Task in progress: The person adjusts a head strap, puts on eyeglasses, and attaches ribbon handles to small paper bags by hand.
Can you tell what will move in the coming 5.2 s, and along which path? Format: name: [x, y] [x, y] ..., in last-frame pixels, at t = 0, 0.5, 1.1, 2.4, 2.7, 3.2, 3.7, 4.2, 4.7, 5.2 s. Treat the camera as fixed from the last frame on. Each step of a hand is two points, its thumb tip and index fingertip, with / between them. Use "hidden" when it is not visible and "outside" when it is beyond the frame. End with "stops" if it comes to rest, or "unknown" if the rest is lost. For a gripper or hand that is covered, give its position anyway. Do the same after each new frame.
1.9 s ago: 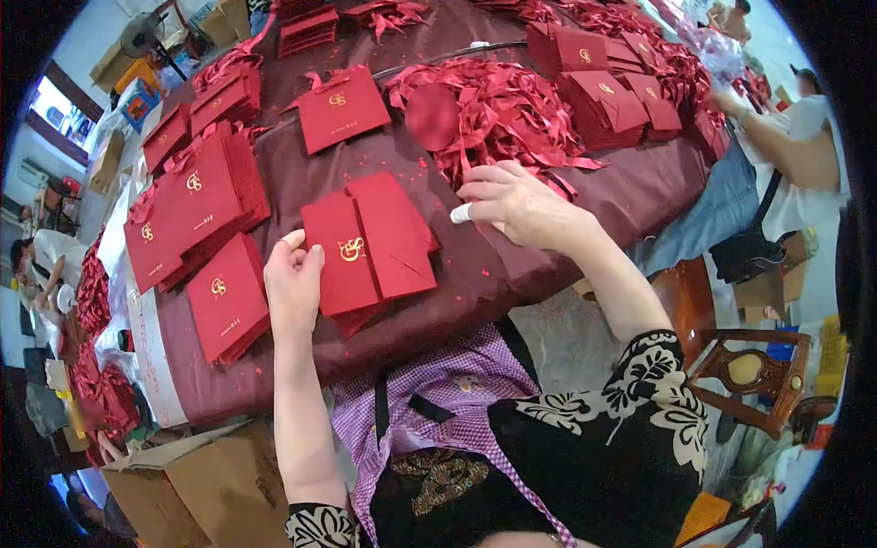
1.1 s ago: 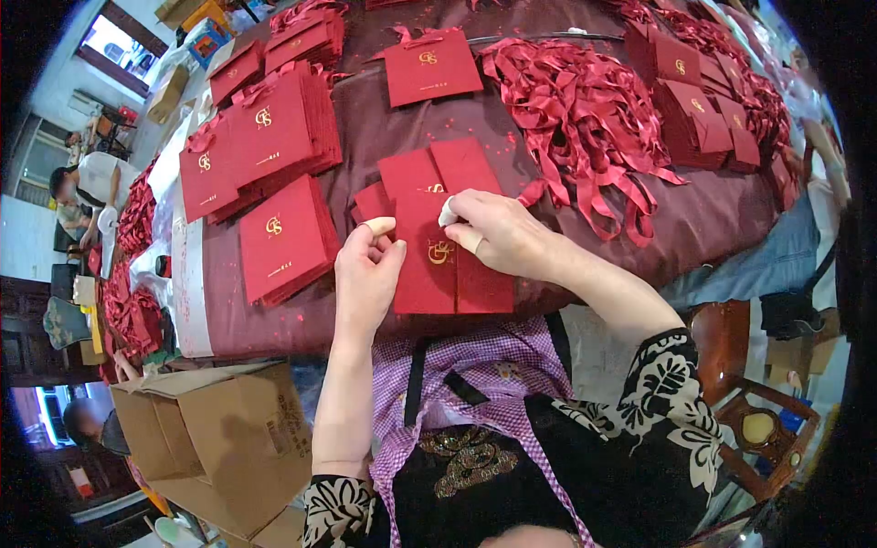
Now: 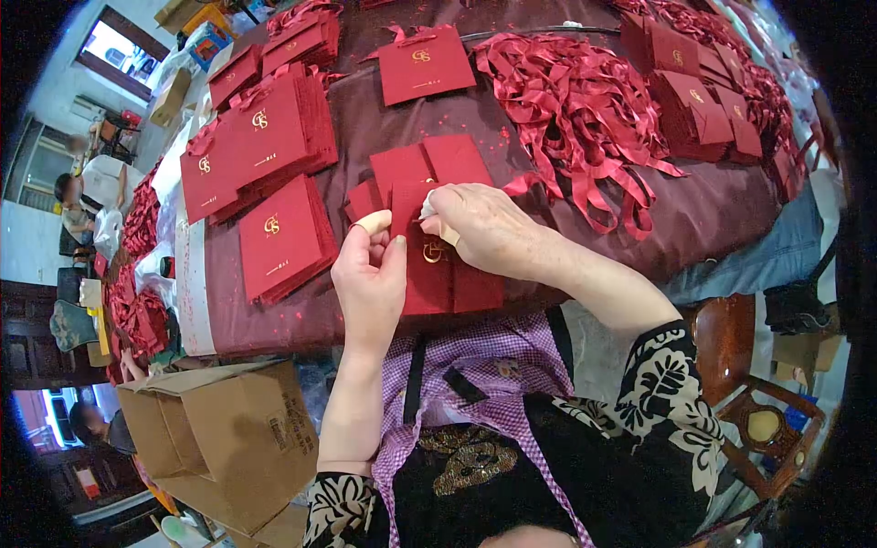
red paper bag with gold logo: [447, 258] [447, 266] [445, 269] [454, 275] [453, 273] [427, 267] [450, 289] [470, 232] stops
red satin ribbon: [518, 186] [536, 193] [539, 185] [531, 174] [439, 224] [438, 224] [444, 243] [411, 191] [480, 189] [480, 189]
left hand: [400, 240]/[389, 217] [401, 245]/[393, 219] [400, 246]/[397, 228] [412, 241]/[413, 236] [401, 238]/[404, 237] [362, 241]/[368, 247] [356, 234]/[359, 232] [361, 210]/[361, 188] [448, 241]/[467, 255] [481, 272]/[486, 295]
right hand: [434, 227]/[443, 215] [423, 224]/[438, 215] [430, 224]/[440, 214] [444, 242]/[454, 229] [441, 218]/[440, 218] [469, 197]/[449, 186] [465, 226]/[458, 218] [467, 212]/[425, 155] [454, 323]/[406, 266] [457, 333]/[453, 340]

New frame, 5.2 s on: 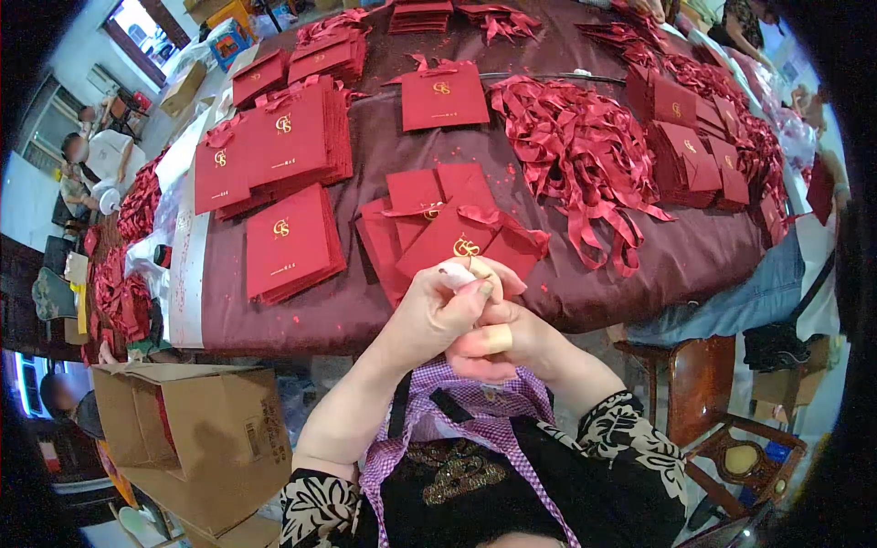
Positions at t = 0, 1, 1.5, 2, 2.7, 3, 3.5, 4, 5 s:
red paper bag with gold logo: [470, 247] [470, 247] [470, 247] [484, 268] [470, 271] [473, 259] [474, 256] [477, 255] [490, 252]
left hand: [490, 286]/[491, 309] [430, 264]/[424, 246] [440, 246]/[430, 231] [425, 246]/[416, 244] [412, 249]/[411, 251] [413, 245]/[415, 245] [416, 280]/[428, 250] [420, 283]/[426, 247] [429, 286]/[442, 258]
right hand: [461, 342]/[457, 349] [549, 277]/[538, 260] [554, 257]/[551, 244] [578, 228]/[569, 213] [543, 247]/[544, 237] [505, 277]/[507, 264] [450, 283]/[458, 276] [449, 279]/[458, 273] [457, 299]/[463, 289]

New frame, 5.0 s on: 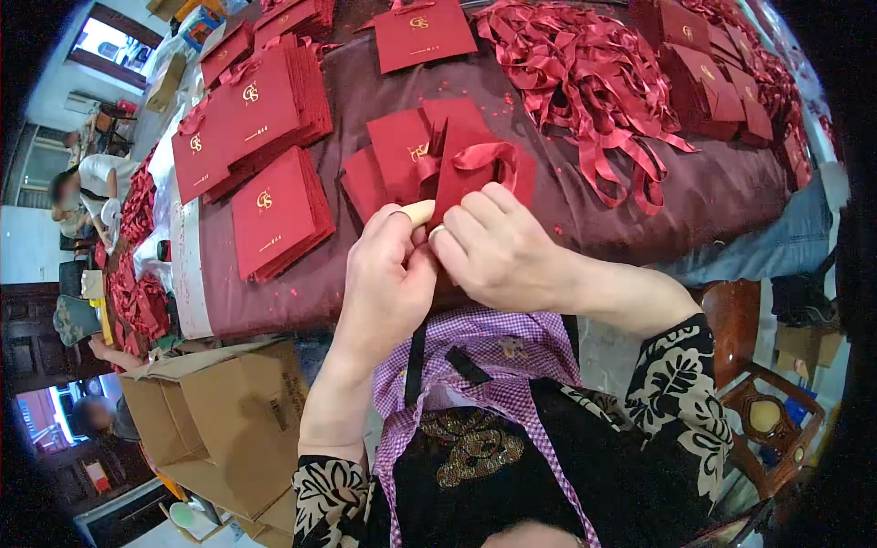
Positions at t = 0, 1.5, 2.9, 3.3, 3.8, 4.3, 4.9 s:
red paper bag with gold logo: [480, 199] [502, 308] [449, 259] [480, 267] [467, 296] [458, 211] [445, 212]
red satin ribbon: [484, 155] [466, 264] [415, 219] [471, 232] [447, 229] [399, 195] [353, 163]
left hand: [418, 244]/[428, 209] [338, 207]/[352, 204] [433, 273]/[425, 232] [433, 258]/[437, 228] [362, 264]/[396, 211] [354, 234]/[340, 223] [383, 202]/[378, 182]
right hand: [452, 255]/[457, 244] [518, 279]/[532, 249] [475, 225]/[485, 177] [485, 175]/[507, 187] [452, 165]/[452, 194] [489, 146]/[480, 132] [529, 93]/[521, 80]

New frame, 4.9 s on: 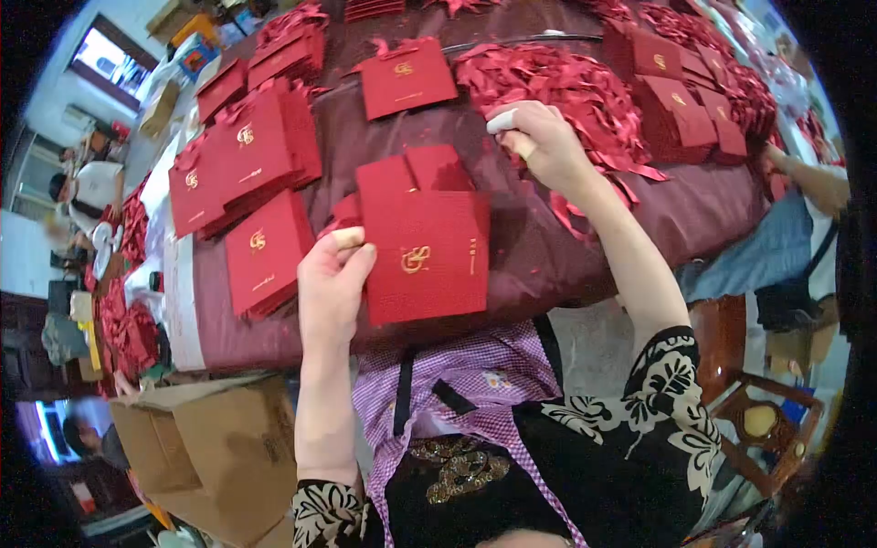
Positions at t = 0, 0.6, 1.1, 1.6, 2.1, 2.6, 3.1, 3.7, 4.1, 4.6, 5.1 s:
red paper bag with gold logo: [426, 256] [423, 267] [432, 275] [436, 279] [445, 286] [453, 303] [448, 277] [456, 284] [464, 292] [467, 292] [445, 262]
red satin ribbon: [343, 212] [337, 218] [339, 232] [347, 231] [357, 233] [365, 242] [359, 222] [372, 230] [371, 240] [392, 225] [355, 210]
red satin ribbon: [528, 158] [483, 171] [488, 169] [496, 170] [500, 172] [497, 176] [480, 167] [483, 175] [484, 174] [496, 182] [450, 206]
left hand: [370, 247]/[365, 229] [377, 244]/[374, 230] [389, 253]/[389, 233] [391, 257]/[395, 236] [399, 262]/[402, 241] [405, 270]/[410, 252] [400, 253]/[402, 230] [411, 261]/[412, 236] [420, 272]/[423, 245] [423, 264]/[427, 254] [390, 236]/[392, 228]
right hand: [504, 140]/[496, 129] [415, 252]/[426, 242] [415, 251]/[434, 246] [425, 245]/[450, 242] [438, 247]/[456, 248] [438, 261]/[453, 252] [454, 245]/[460, 239] [452, 254]/[465, 250] [456, 255]/[467, 248] [466, 268]/[481, 255] [523, 146]/[500, 121]

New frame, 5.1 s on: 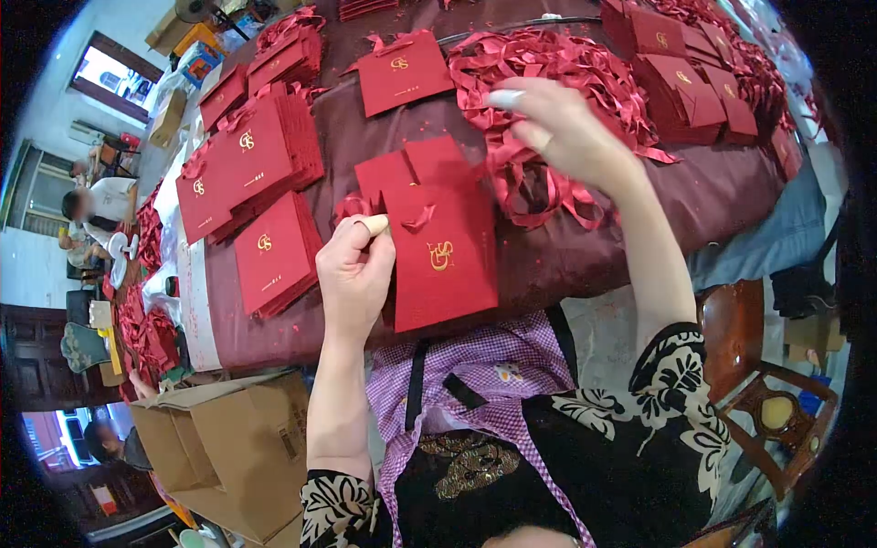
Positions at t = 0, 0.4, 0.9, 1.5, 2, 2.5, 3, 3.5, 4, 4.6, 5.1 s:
red paper bag with gold logo: [443, 256] [458, 278] [450, 258] [422, 248] [407, 235] [416, 223] [428, 228] [433, 227] [437, 230] [426, 222] [448, 309]
red satin ribbon: [351, 208] [386, 205] [384, 244] [347, 220] [335, 213] [344, 209] [347, 213] [352, 211] [354, 215] [345, 224] [379, 224]
red satin ribbon: [445, 199] [444, 228] [436, 202] [430, 194] [401, 163] [384, 198] [407, 192] [415, 191] [416, 191] [414, 194] [403, 250]
left hand: [387, 233]/[388, 225] [396, 232]/[405, 233] [322, 234]/[320, 220] [361, 257]/[353, 253] [350, 242]/[349, 246] [360, 240]/[365, 228] [387, 261]/[388, 230] [391, 262]/[387, 240] [397, 266]/[394, 244] [404, 265]/[409, 249] [412, 291]/[415, 287]
right hand: [517, 133]/[491, 109] [436, 216]/[423, 210] [452, 189]/[449, 186] [479, 202]/[460, 173] [581, 133]/[526, 123] [442, 274]/[427, 264] [422, 252]/[415, 240] [427, 248]/[431, 242] [423, 251]/[429, 243] [436, 255]/[440, 251] [455, 286]/[458, 277]

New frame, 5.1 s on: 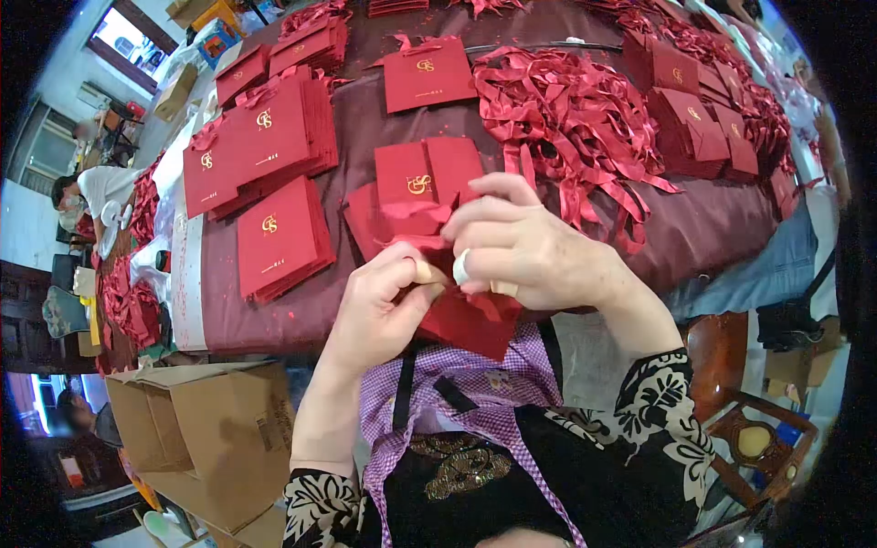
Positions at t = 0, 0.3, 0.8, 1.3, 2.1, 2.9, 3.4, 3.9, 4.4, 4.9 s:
red paper bag with gold logo: [469, 304] [459, 284] [450, 342] [407, 354] [328, 194] [409, 42] [416, 45] stops
red satin ribbon: [404, 215] [395, 234] [379, 268] [356, 256] [316, 153] hidden hidden hidden hidden hidden
red satin ribbon: [438, 240] [406, 263] [450, 323] [382, 310] [302, 120] [401, 17] stops
red satin ribbon: hidden hidden hidden hidden hidden hidden hidden hidden [502, 116] [484, 167]
left hand: [427, 285]/[432, 281] [335, 233]/[338, 216] [413, 303]/[427, 288] [387, 298]/[406, 277] [329, 187]/[351, 179] [357, 223]/[362, 211] [383, 221]/[381, 207] [377, 235]/[373, 219] [378, 178]/[354, 167] [395, 182]/[365, 162]
right hand: [473, 284]/[478, 275] [494, 283]/[502, 271] [459, 238]/[478, 211] [447, 186]/[486, 196] [434, 288]/[368, 200] [437, 67]/[446, 43] [546, 110]/[530, 110] [467, 89]/[483, 54] [501, 94]/[494, 93] [497, 126]/[481, 110]

